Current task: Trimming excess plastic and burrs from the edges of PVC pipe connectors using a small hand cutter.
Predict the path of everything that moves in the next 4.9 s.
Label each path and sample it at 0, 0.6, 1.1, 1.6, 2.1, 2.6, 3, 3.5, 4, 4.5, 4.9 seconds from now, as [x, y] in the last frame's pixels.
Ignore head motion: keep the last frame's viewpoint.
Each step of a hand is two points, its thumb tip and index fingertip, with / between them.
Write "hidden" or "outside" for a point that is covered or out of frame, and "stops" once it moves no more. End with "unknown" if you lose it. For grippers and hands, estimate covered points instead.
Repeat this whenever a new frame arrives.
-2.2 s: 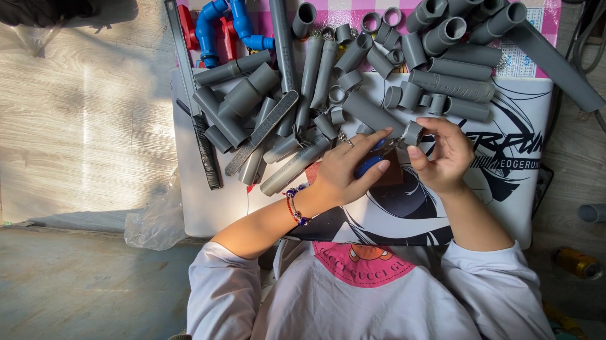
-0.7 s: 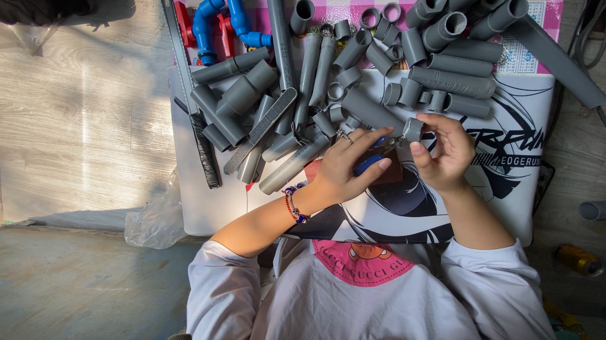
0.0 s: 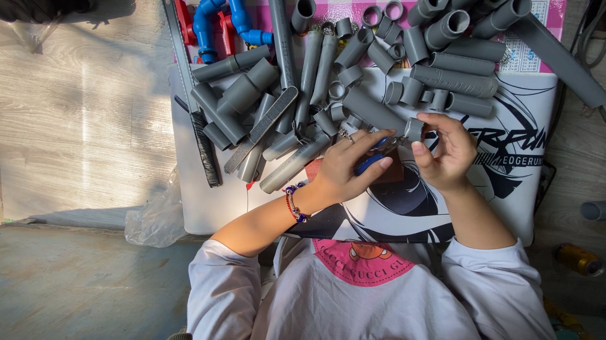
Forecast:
left hand: [388, 166]/[392, 132] [389, 164]/[392, 133] [388, 164]/[392, 135] [390, 161]/[387, 138] [385, 156]/[379, 139] [388, 160]/[380, 142] [390, 165]/[386, 140] [388, 165]/[386, 140] [386, 164]/[385, 143] [384, 159]/[379, 146] [381, 158]/[374, 146]
right hand: [412, 141]/[421, 115] [413, 141]/[422, 115] [415, 139]/[422, 112] [411, 140]/[423, 114] [400, 138]/[413, 110] [404, 140]/[414, 111] [412, 143]/[418, 113] [414, 142]/[421, 112] [412, 140]/[420, 112] [402, 136]/[416, 109] [399, 139]/[418, 115]

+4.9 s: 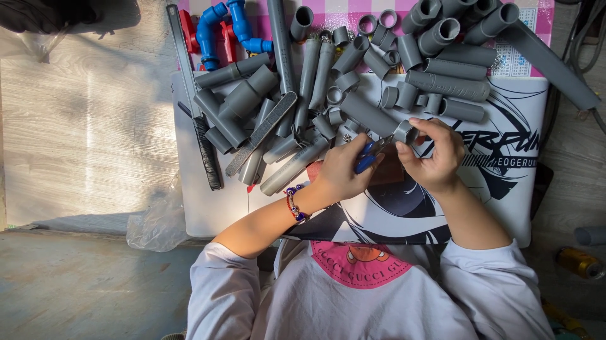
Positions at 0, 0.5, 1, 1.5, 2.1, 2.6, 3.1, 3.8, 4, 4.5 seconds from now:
left hand: [379, 159]/[372, 148] [376, 161]/[374, 147] [381, 164]/[374, 151] [385, 169]/[382, 153] [385, 171]/[383, 152] [386, 172]/[384, 154] [385, 171]/[383, 156] [378, 156]/[371, 151] [380, 167]/[374, 143] [377, 157]/[391, 138]
right hand: [395, 140]/[413, 116] [392, 137]/[411, 114] [390, 133]/[408, 112] [407, 136]/[415, 111] [397, 140]/[405, 117] [400, 144]/[407, 122] [398, 146]/[408, 124] [401, 141]/[417, 120] [410, 141]/[419, 118] [412, 144]/[417, 120]

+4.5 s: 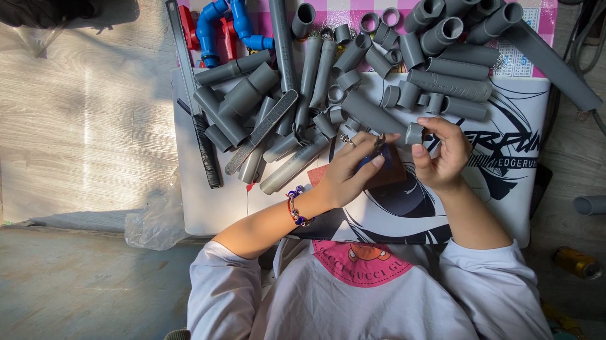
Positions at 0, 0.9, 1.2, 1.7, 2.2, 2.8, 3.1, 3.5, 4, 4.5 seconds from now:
blue-handled hand cutter: [373, 156] [380, 164] [362, 159] [357, 152] [355, 153] [374, 146] [376, 147] stops
short gray PVC connector ring: [415, 134] [421, 128] [421, 129] [392, 159] [370, 171] [421, 110] [422, 115] stops
left hand: [380, 157]/[395, 138] [392, 170]/[392, 142] [372, 176]/[372, 141] [368, 166]/[369, 140] [361, 154]/[363, 133] [392, 179]/[391, 135] [390, 177]/[384, 130] [390, 168]/[387, 130] stops
right hand: [416, 144]/[420, 119] [421, 138]/[428, 113] [422, 139]/[429, 113] [400, 161]/[385, 145] [375, 177]/[369, 163] [427, 125]/[432, 100] [420, 130]/[434, 105] [417, 131]/[431, 108] stops

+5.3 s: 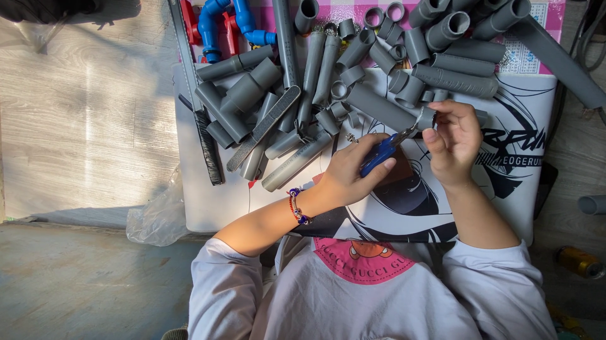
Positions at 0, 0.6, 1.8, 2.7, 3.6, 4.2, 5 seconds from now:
right hand: [427, 130]/[436, 107] [414, 126]/[432, 104] [411, 122]/[426, 101] [421, 129]/[425, 107] [416, 130]/[424, 107] stops

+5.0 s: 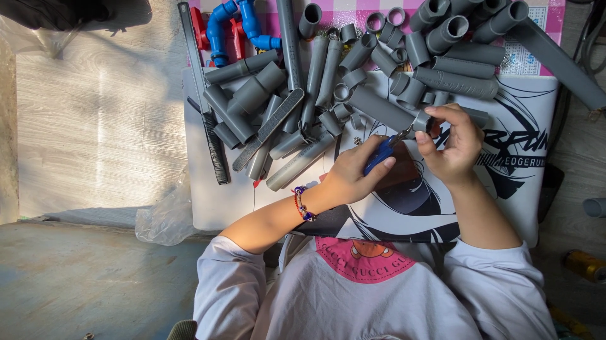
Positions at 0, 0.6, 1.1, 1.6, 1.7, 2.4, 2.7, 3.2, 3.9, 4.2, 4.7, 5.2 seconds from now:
blue-handled hand cutter: [383, 150] [384, 147] [376, 138] [384, 150] [385, 150] [384, 150] [384, 150] [384, 150] [383, 148] [384, 146] [383, 145] [385, 156]
left hand: [390, 166]/[390, 141] [389, 161]/[384, 145] [381, 151]/[378, 134] [391, 167]/[391, 137] [392, 167]/[392, 137] [392, 165]/[395, 131] [393, 166]/[395, 129] [392, 167]/[394, 136] [391, 164]/[384, 144] [390, 160]/[381, 143] [390, 157]/[380, 143] [397, 174]/[390, 147]
right hand: [415, 128]/[426, 108] [413, 126]/[429, 107] [417, 128]/[429, 108] [419, 136]/[429, 112] [420, 136]/[429, 112] [423, 135]/[427, 107] [424, 133]/[427, 108] [424, 130]/[428, 106] [417, 124]/[424, 105] [416, 122]/[423, 105] [414, 125]/[424, 104] [427, 131]/[421, 107]

